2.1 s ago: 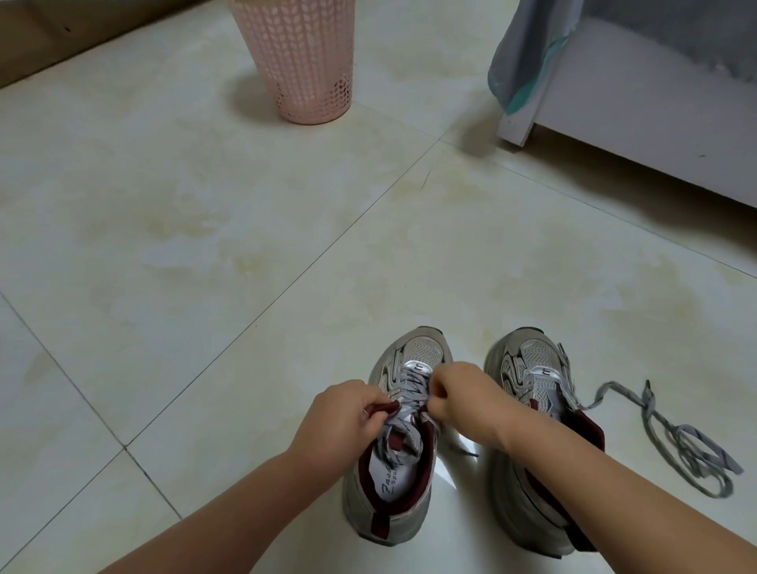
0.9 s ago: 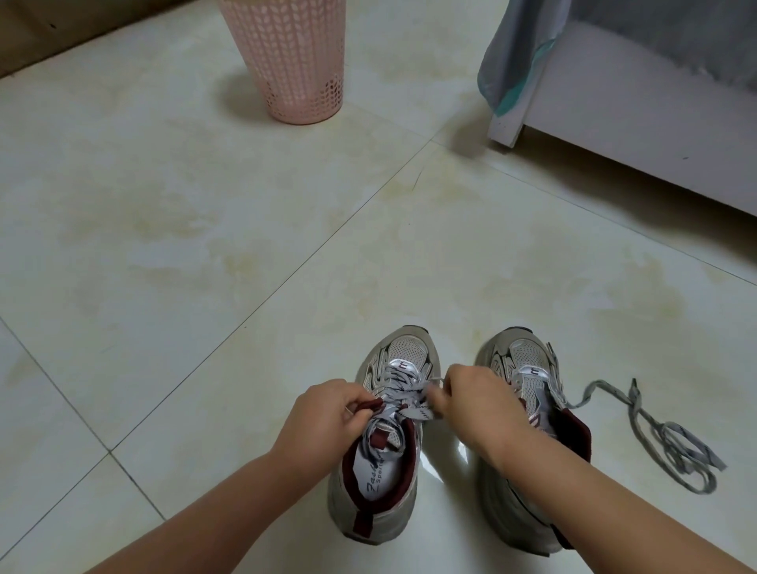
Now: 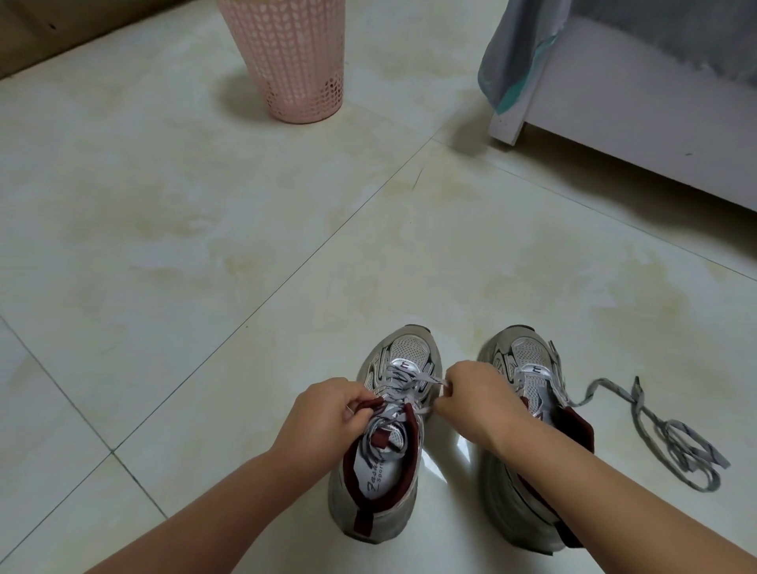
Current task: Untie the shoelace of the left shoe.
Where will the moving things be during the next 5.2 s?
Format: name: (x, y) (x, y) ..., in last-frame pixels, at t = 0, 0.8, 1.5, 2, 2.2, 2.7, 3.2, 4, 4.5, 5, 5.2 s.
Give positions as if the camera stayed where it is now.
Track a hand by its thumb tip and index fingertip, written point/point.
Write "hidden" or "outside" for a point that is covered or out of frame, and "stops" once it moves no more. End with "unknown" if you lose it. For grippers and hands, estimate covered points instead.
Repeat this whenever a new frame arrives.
gray sneaker with maroon lining: (384, 436) (371, 437) stops
gray shoelace: (400, 400) (380, 419) (381, 410) (382, 411) (380, 420) (377, 420) (382, 406) (383, 406) (387, 399) stops
left hand: (373, 399)/(385, 388) (373, 416)/(372, 413) (366, 412)/(366, 416) (364, 413)/(370, 415) (368, 413)/(373, 414) (367, 415)/(370, 418) (365, 412)/(366, 418) (365, 414)/(367, 419) (364, 412)/(366, 419) (383, 386)/(384, 399) (361, 362)/(367, 376)
right hand: (440, 392)/(452, 403) (381, 385)/(375, 380) (378, 377)/(379, 374) (382, 366)/(375, 367) (377, 376)/(376, 388) (371, 381)/(373, 389) (378, 357)/(372, 347) (387, 355)/(377, 327) (401, 356)/(401, 368) (389, 355)/(388, 366) (394, 363)/(395, 374)

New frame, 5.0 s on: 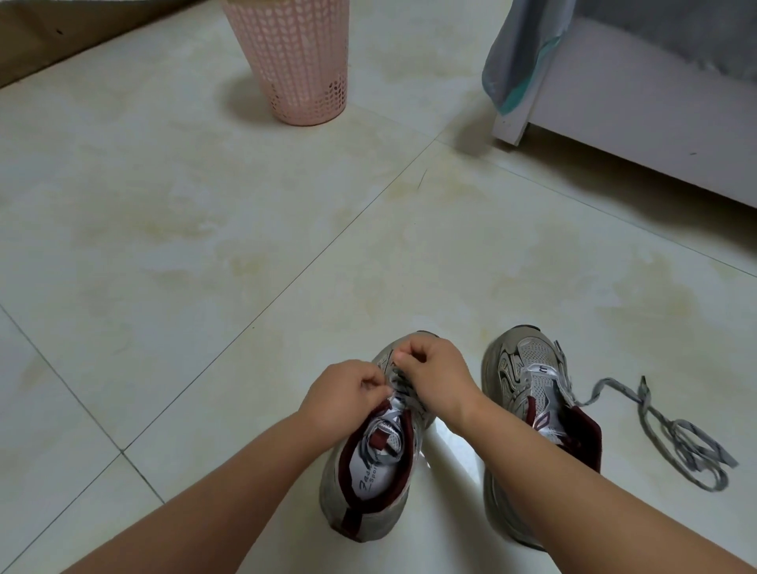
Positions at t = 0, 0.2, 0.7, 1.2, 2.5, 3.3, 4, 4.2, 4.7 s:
left hand: (390, 386)/(391, 399) (368, 362)/(374, 376) (378, 397)/(366, 423) (383, 396)/(387, 396) (383, 400)/(385, 406) (373, 400)/(375, 406) (374, 401)/(377, 405) (373, 400)/(375, 406) (377, 404)/(404, 400)
right hand: (395, 355)/(396, 366) (401, 363)/(403, 373) (410, 407)/(426, 424) (421, 382)/(411, 377) (424, 394)/(429, 417) (410, 367)/(427, 393) (406, 393)/(413, 397) (457, 365)/(459, 368) (433, 356)/(410, 324)

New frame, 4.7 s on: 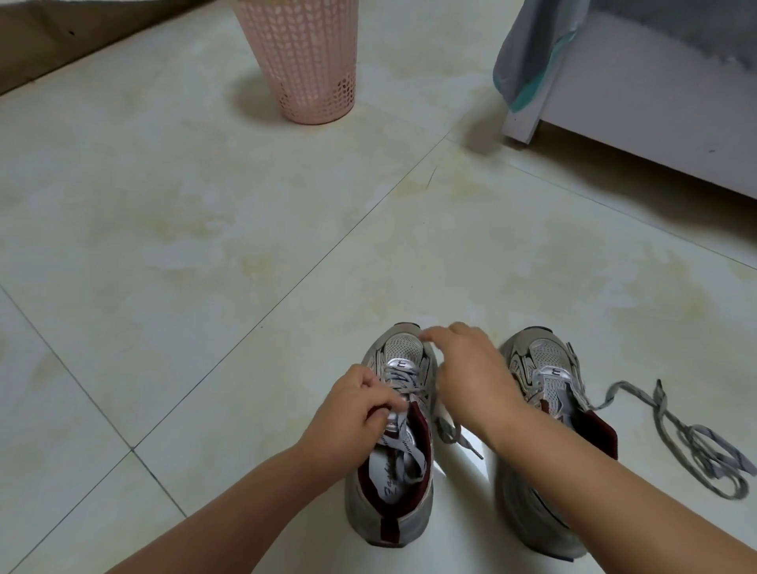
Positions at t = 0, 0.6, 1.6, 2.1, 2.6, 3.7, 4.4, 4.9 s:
gray shoelace: (408, 408) (392, 417) (395, 423) (396, 415) (411, 392) (411, 397) (413, 415) (410, 412)
left hand: (386, 405)/(414, 402) (373, 417)/(376, 414) (377, 419)/(380, 419) (376, 416)/(380, 418) (377, 416)/(378, 416) (407, 378)/(411, 381) (400, 375)/(392, 418) (400, 399)/(413, 404)
right hand: (444, 358)/(420, 325) (401, 367)/(395, 373) (382, 380)/(379, 381) (381, 364)/(377, 347) (455, 321)/(444, 328) (425, 329)/(424, 344) (442, 394)/(434, 408) (422, 396)/(430, 407)

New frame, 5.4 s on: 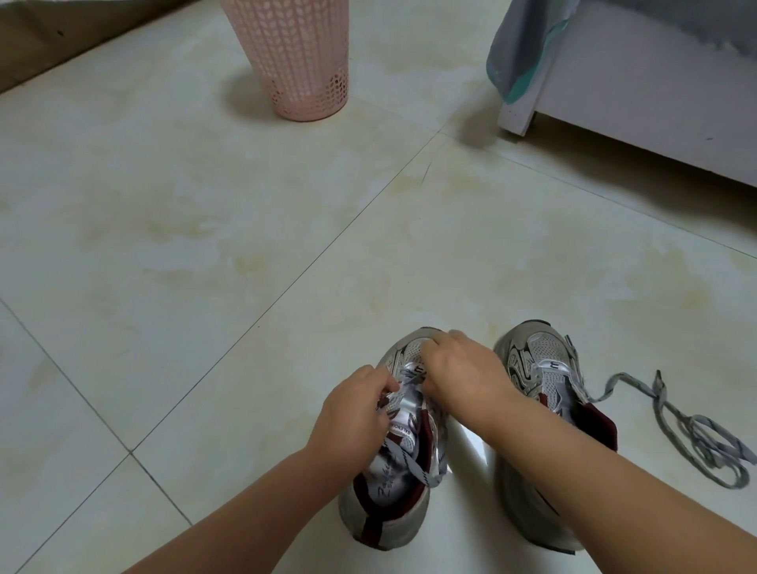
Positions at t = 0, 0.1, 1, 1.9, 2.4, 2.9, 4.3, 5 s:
gray shoelace: (407, 406) (406, 405) (416, 403) (421, 392) (421, 394) (406, 403) (401, 411) (414, 401)
left hand: (383, 401)/(400, 380) (384, 399)/(398, 379) (389, 395)/(399, 382) (380, 395)/(386, 384) (381, 394)/(388, 382) (381, 397)/(381, 392) (383, 401)/(385, 398) (381, 404)/(383, 402)
right hand: (424, 367)/(424, 353) (425, 366)/(435, 366) (458, 350)/(461, 345) (470, 335)/(472, 352) (438, 370)/(452, 381) (418, 348)/(415, 342) (427, 364)/(412, 367) (405, 334)/(398, 324)

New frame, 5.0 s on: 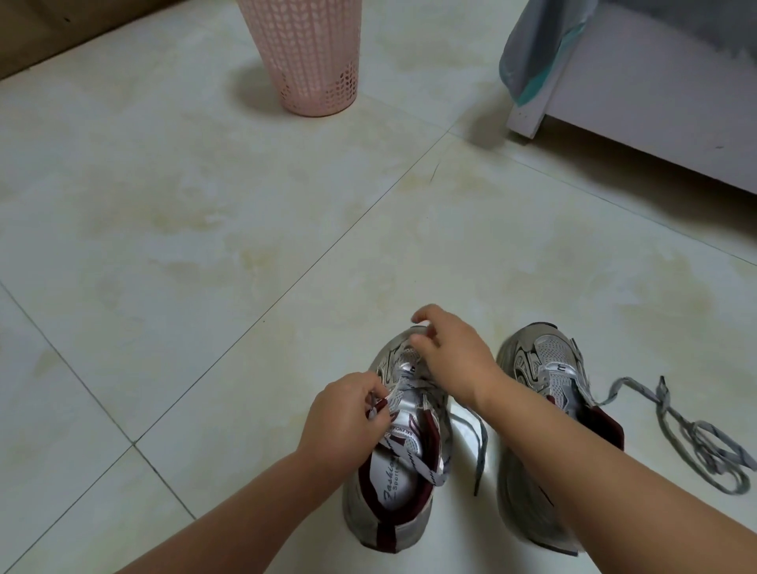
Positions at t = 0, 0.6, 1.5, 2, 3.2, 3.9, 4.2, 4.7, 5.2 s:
gray shoelace: (421, 400) (419, 405) (415, 421) (430, 398) (426, 412) (433, 409) (434, 403) (440, 402) (433, 403)
left hand: (389, 402)/(391, 400) (392, 405)/(395, 402) (398, 405)/(398, 404) (402, 402)/(404, 395) (407, 390)/(412, 386) (405, 388)/(413, 380) (405, 392)/(408, 383) (400, 392)/(406, 391) (398, 392)/(404, 388)
right hand: (414, 332)/(407, 322) (428, 381)/(387, 345) (416, 369)/(399, 369) (472, 331)/(454, 333) (439, 383)/(448, 399) (469, 366)/(455, 352) (462, 374)/(462, 387) (485, 357)/(485, 367) (444, 382)/(462, 400)

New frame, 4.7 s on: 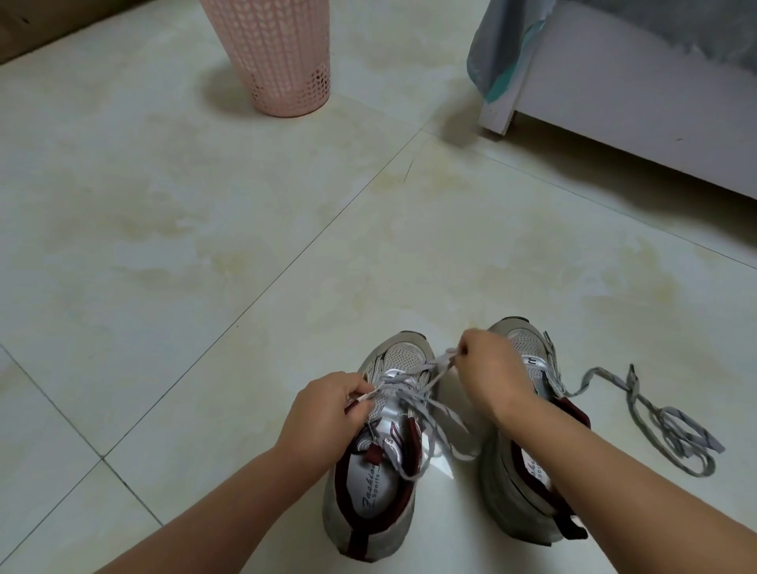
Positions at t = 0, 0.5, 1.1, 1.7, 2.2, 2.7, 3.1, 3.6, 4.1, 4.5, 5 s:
gray sneaker with maroon lining: (377, 447) (377, 447) (376, 448) (376, 448) (375, 446) (375, 446) (370, 444) (367, 436) (364, 442) (364, 444) (357, 449)
gray shoelace: (413, 400) (406, 402) (401, 401) (405, 390) (401, 393) (391, 397) (392, 396) (404, 371) (389, 389) (404, 389) (403, 385)
left hand: (372, 392)/(378, 391) (371, 393)/(376, 388) (371, 391)/(376, 384) (368, 390)/(374, 386) (367, 390)/(374, 382) (372, 393)/(373, 383) (360, 390)/(366, 386) (353, 378)/(358, 374) (365, 380)/(366, 375) (359, 377)/(363, 377) (349, 380)/(354, 379)
right hand: (457, 354)/(457, 364) (417, 380)/(435, 397) (401, 387)/(418, 401) (476, 345)/(459, 328) (430, 369)/(431, 377) (399, 356)/(401, 361) (399, 348)/(402, 363) (455, 301)/(443, 311) (393, 365)/(398, 373) (452, 330)/(448, 333) (483, 306)/(478, 307)

